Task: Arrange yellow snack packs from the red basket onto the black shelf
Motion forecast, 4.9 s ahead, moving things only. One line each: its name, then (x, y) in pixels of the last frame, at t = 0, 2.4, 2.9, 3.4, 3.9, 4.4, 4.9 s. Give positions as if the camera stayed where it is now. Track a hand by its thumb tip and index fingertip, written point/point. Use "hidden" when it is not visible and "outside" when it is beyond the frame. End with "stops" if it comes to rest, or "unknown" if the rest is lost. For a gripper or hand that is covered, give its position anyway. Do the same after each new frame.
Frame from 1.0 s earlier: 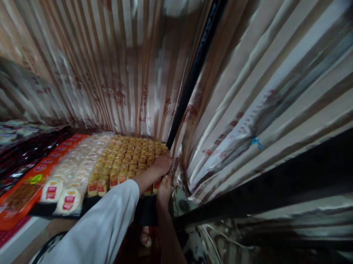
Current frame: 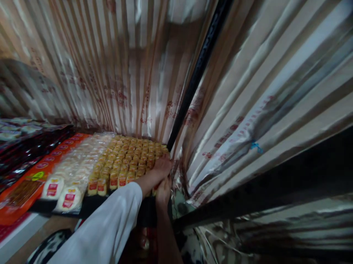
yellow snack pack with red label: hidden hidden (106, 259) (103, 257) (107, 251) (109, 247) (119, 234)
left hand: (173, 163)/(172, 165) (99, 262)/(105, 258) (102, 259)/(111, 249) outside/(99, 257) (98, 262)/(101, 249) (96, 246)/(107, 242) (114, 239)/(114, 231)

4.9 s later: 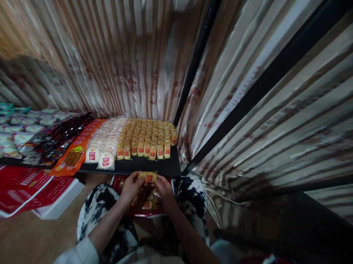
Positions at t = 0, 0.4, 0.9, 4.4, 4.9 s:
yellow snack pack with red label: (148, 177) (156, 146) (175, 138) (174, 142) (174, 142)
left hand: (147, 176)/(145, 175) (157, 147)/(155, 142) (175, 138)/(178, 136) unknown
right hand: (154, 179)/(153, 177) (165, 160)/(169, 151) (173, 158)/(175, 152) unknown

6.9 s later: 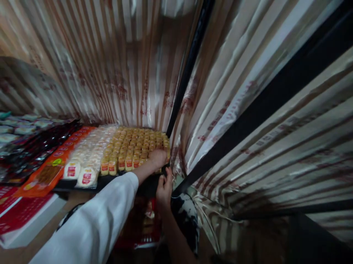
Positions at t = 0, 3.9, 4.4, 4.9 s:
yellow snack pack with red label: hidden (122, 218) (126, 221) (145, 166)
left hand: (167, 159)/(168, 154) (112, 229)/(116, 224) (123, 211)/(122, 207) (143, 170)/(141, 165)

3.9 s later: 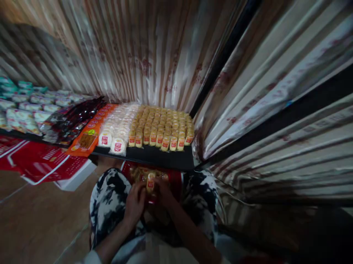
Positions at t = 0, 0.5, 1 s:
yellow snack pack with red label: (151, 183) (155, 185) (174, 142)
left hand: (144, 189)/(146, 186) (152, 177)/(150, 174) (172, 145)/(170, 141)

